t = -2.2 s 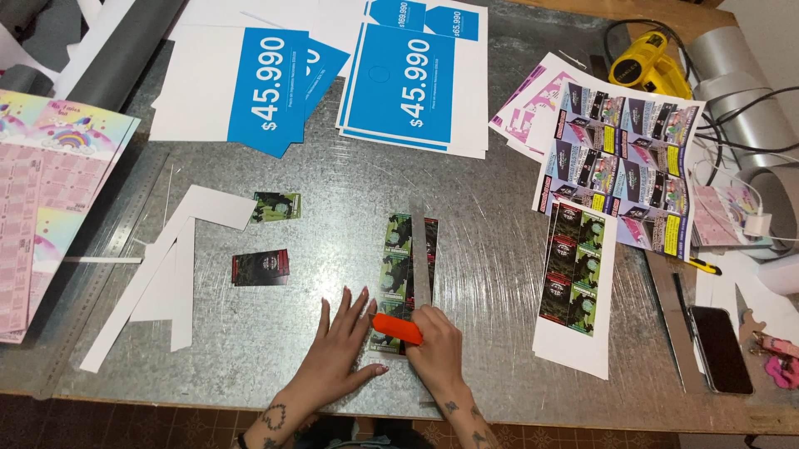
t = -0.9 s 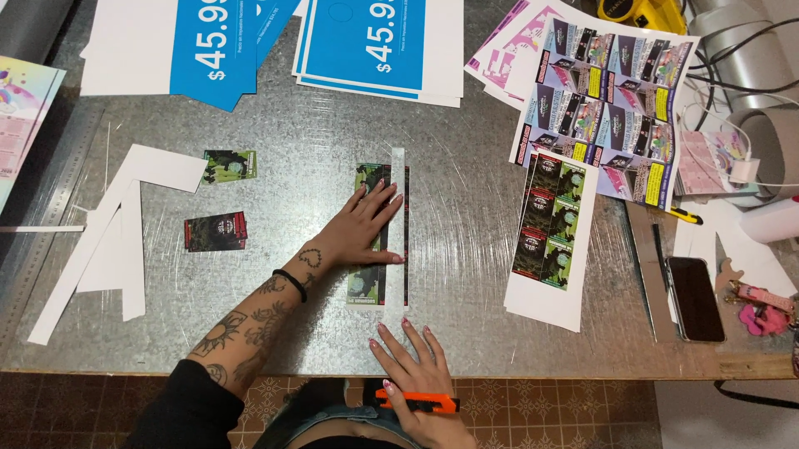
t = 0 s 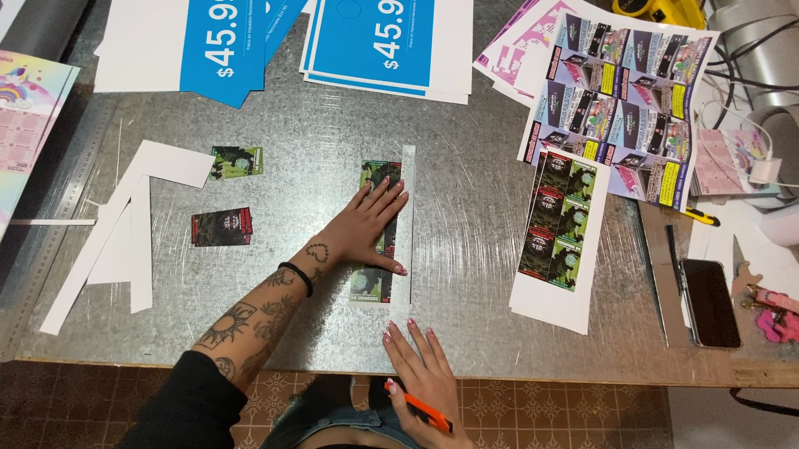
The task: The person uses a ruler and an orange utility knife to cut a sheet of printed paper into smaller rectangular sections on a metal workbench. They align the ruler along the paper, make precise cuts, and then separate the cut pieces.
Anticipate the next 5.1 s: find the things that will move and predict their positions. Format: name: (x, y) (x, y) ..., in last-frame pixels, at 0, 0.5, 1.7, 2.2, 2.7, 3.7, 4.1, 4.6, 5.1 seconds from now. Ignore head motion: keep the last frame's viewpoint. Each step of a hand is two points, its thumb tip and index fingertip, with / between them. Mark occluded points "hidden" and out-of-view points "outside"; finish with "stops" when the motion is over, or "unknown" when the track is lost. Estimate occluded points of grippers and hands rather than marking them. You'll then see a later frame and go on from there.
orange utility knife: (422, 409) (425, 410) (423, 409) (422, 409) (423, 409) (421, 407) (422, 408) (444, 396) (438, 205)
right hand: (389, 380)/(383, 335) (390, 380)/(384, 335) (390, 380)/(383, 337) (390, 378)/(383, 335) (391, 378)/(384, 336) (391, 376)/(385, 335) (391, 377)/(384, 335) (409, 368)/(396, 335) (444, 222)/(443, 227)

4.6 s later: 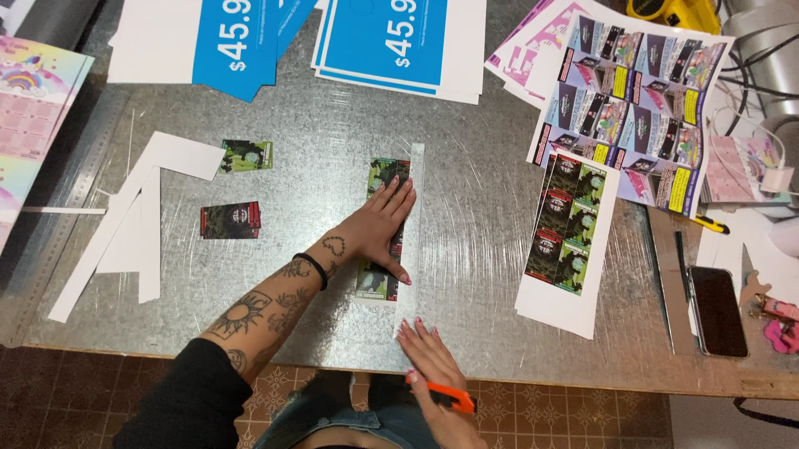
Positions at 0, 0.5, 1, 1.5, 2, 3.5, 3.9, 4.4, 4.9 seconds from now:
orange utility knife: (447, 395) (444, 205) (434, 182) (429, 178) (422, 197) (429, 352) (444, 196) (432, 180) (428, 218)
left hand: (406, 285)/(415, 192) (411, 288)/(414, 195) (406, 289)/(416, 193) (405, 290)/(417, 194) (404, 290)/(417, 195) (408, 292)/(421, 192) (407, 291)/(418, 195) (410, 269)/(418, 191) (405, 291)/(417, 195)
right hand: (412, 366)/(400, 332) (450, 221)/(448, 227) (437, 199)/(438, 176) (430, 196)/(430, 178) (423, 225)/(424, 201) (434, 386)/(440, 347) (444, 226)/(449, 195) (432, 200)/(433, 178) (430, 240)/(429, 220)

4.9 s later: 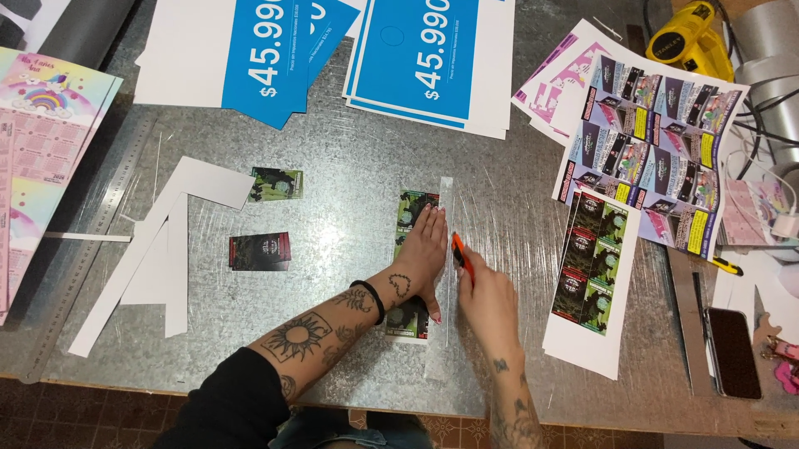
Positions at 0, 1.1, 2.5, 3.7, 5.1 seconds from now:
orange utility knife: (462, 256) (485, 379) (463, 270) (463, 265) (455, 332)
left hand: (434, 326)/(446, 228) (434, 324)/(446, 222) (436, 331)/(439, 230) (444, 338)/(444, 238) (433, 339)/(444, 238)
right hand: (465, 279)/(462, 257) (490, 404)/(492, 369) (469, 298)/(469, 268) (471, 288)/(466, 264) (463, 363)/(460, 327)

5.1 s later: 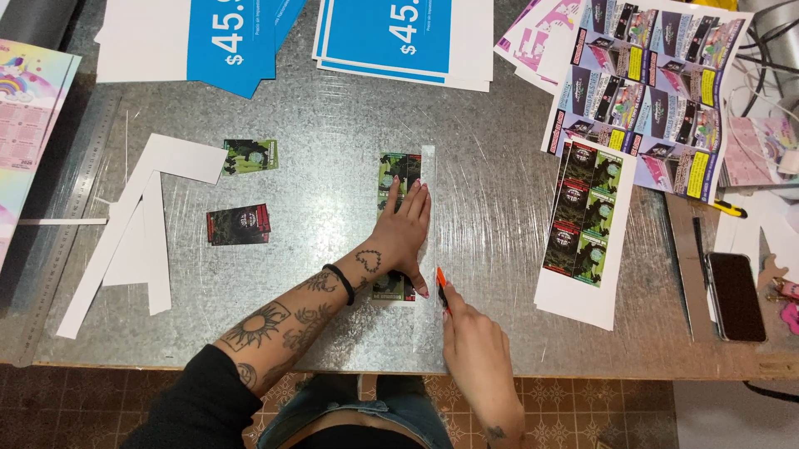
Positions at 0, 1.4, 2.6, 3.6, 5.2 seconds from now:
orange utility knife: (443, 288) (552, 320) (412, 389) (478, 417) hidden
thin metal ruler: (427, 246) (411, 241) (413, 250) (443, 272) (541, 252)
trimmed sheet of green and black-red printed cards: (402, 227) (405, 227) (405, 227) (407, 229) (365, 227)
left hand: (425, 298)/(431, 196) (455, 365)/(492, 350) (177, 236)/(185, 202) (404, 222)/(399, 142) (305, 225)/(291, 208)
right hand: (451, 317)/(448, 283) (555, 347)/(577, 307) (424, 376)/(429, 387) (479, 381)/(474, 370) (593, 354)/(585, 347)

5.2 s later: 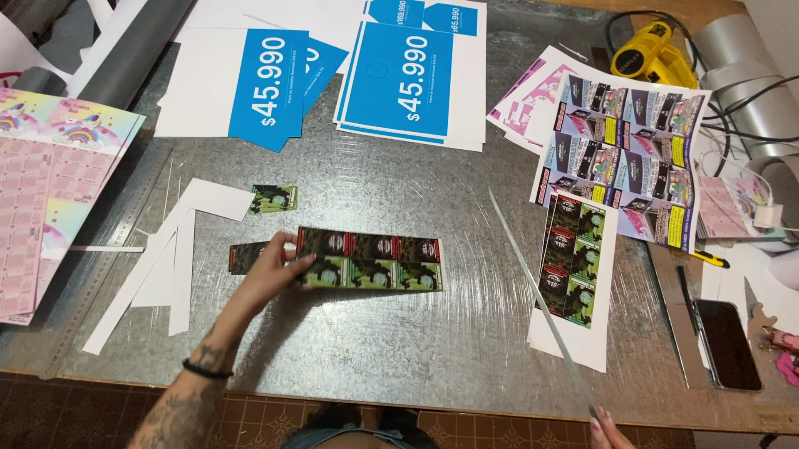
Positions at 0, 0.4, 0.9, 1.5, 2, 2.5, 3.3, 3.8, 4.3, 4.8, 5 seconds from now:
orange utility knife: hidden outside (444, 445) (425, 404) (427, 403) (434, 407) (434, 407) stops
thin metal ruler: (539, 299) (463, 291) (450, 299) (442, 281) stops
trimmed sheet of green and black-red printed cards: (368, 261) (387, 279) stops
left hand: (314, 258)/(303, 243) (326, 285)/(320, 269) (390, 303)/(387, 270) (446, 305)/(453, 259) stops
right hand: (595, 406)/(589, 400) (541, 426)/(511, 380) (445, 401)/(451, 409) (430, 380)/(432, 382) (434, 375)/(438, 386) (439, 375)/(444, 386) (441, 374)/(446, 387) (439, 373)/(443, 384) stops

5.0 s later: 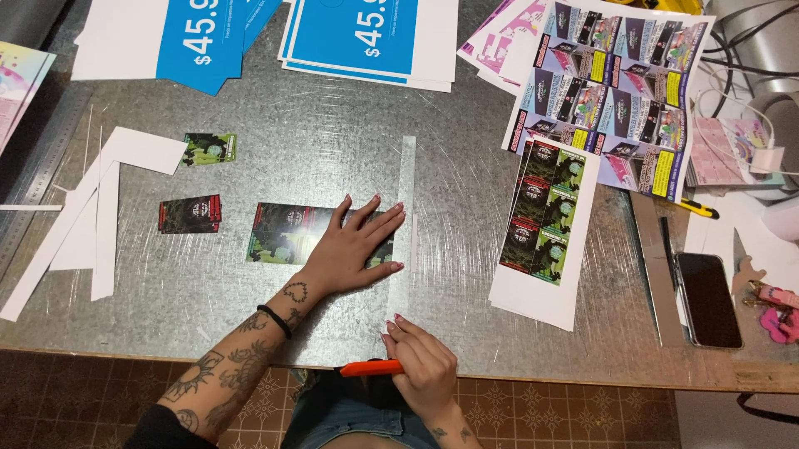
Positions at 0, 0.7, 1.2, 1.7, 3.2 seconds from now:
orange utility knife: (375, 368) (374, 368) (376, 366) (378, 362) (421, 330)
left hand: (401, 268)/(405, 214) (400, 267)/(406, 214) (402, 270)/(406, 213) (406, 254)/(405, 213) (399, 241)/(408, 203)
right hand: (386, 336)/(389, 347) (387, 336)/(388, 345) (386, 337)/(388, 344) (386, 336)/(388, 342) (415, 336)/(435, 322)

